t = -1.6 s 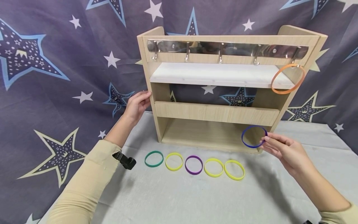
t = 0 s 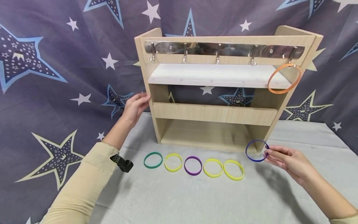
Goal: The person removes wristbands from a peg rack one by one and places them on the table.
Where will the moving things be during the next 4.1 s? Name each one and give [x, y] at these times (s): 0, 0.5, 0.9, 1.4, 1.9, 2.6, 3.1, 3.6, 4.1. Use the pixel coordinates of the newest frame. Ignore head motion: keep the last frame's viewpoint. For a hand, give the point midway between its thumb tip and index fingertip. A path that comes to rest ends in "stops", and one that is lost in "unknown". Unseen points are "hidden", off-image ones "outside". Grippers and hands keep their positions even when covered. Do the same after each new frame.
blue wristband: [257, 151] [257, 155] [259, 157] [257, 164] [255, 171] stops
right hand: [265, 150] [264, 153] [265, 155] [262, 162] [257, 169] [263, 159] [266, 143] [269, 126] [272, 112]

